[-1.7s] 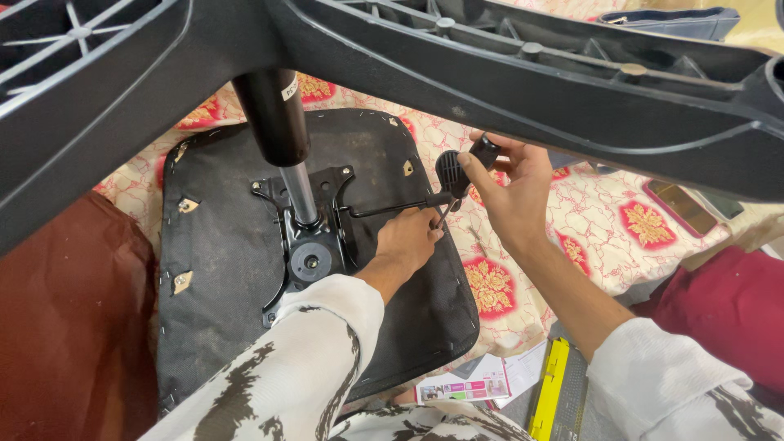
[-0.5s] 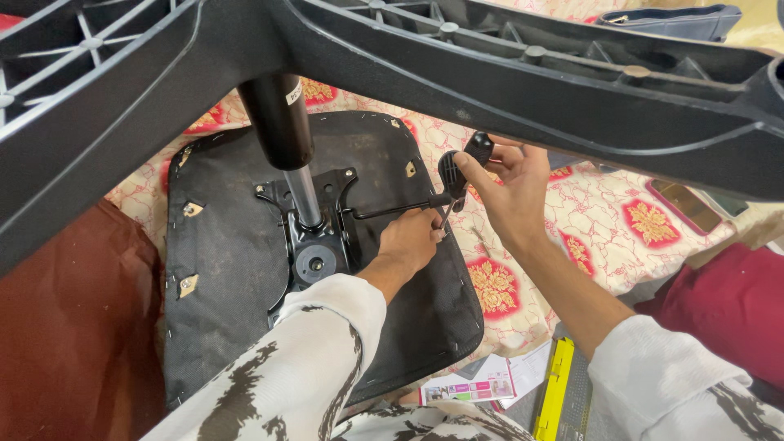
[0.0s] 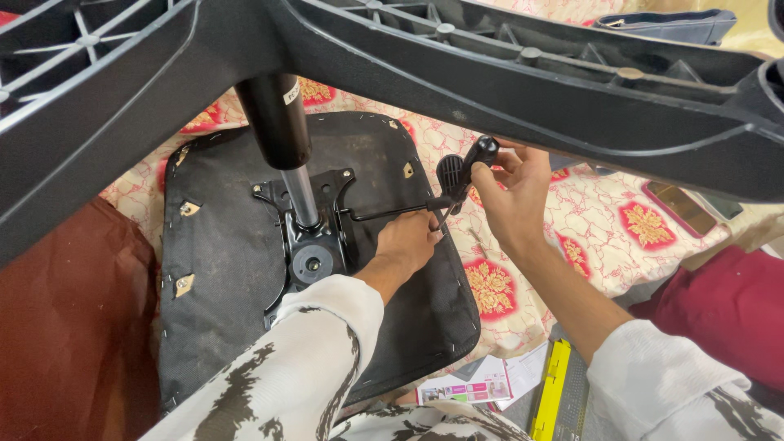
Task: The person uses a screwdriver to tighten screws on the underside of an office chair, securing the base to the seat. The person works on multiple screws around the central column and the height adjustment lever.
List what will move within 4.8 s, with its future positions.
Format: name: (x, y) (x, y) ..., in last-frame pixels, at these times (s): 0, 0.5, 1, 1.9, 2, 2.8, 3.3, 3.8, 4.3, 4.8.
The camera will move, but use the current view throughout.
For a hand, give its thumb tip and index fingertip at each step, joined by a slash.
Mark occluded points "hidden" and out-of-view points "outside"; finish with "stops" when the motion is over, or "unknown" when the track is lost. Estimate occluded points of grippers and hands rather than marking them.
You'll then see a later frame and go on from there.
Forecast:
black-handled screwdriver: (467, 178) (467, 176) (462, 176) (469, 177) (472, 177) (477, 183) (470, 235) (455, 249) stops
right hand: (478, 166)/(493, 133) (463, 159)/(483, 138) (459, 162)/(476, 134) (468, 161)/(492, 131) (472, 158)/(488, 130) (474, 167)/(492, 143) (452, 238)/(462, 214) (436, 265)/(446, 233) stops

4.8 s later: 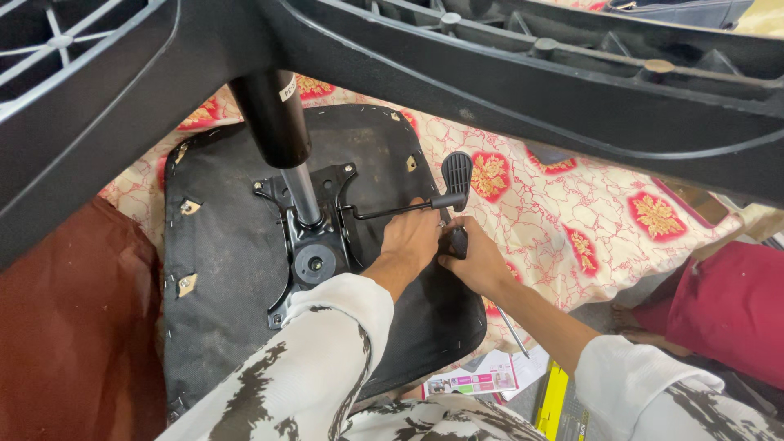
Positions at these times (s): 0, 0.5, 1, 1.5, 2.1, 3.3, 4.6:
black-handled screwdriver: (458, 246) (459, 246) (460, 245) (462, 245) (467, 221) (459, 227) (459, 225)
left hand: (435, 231)/(432, 223) (436, 235)/(440, 216) (439, 230)/(442, 213) (444, 225)/(429, 224) (444, 256)/(422, 212) (411, 201)/(393, 209) (410, 201)/(393, 208)
right hand: (441, 260)/(449, 228) (442, 260)/(450, 228) (442, 258)/(457, 224) (440, 260)/(453, 227) (439, 222)/(457, 217) (440, 230)/(437, 220) (438, 228)/(442, 217)

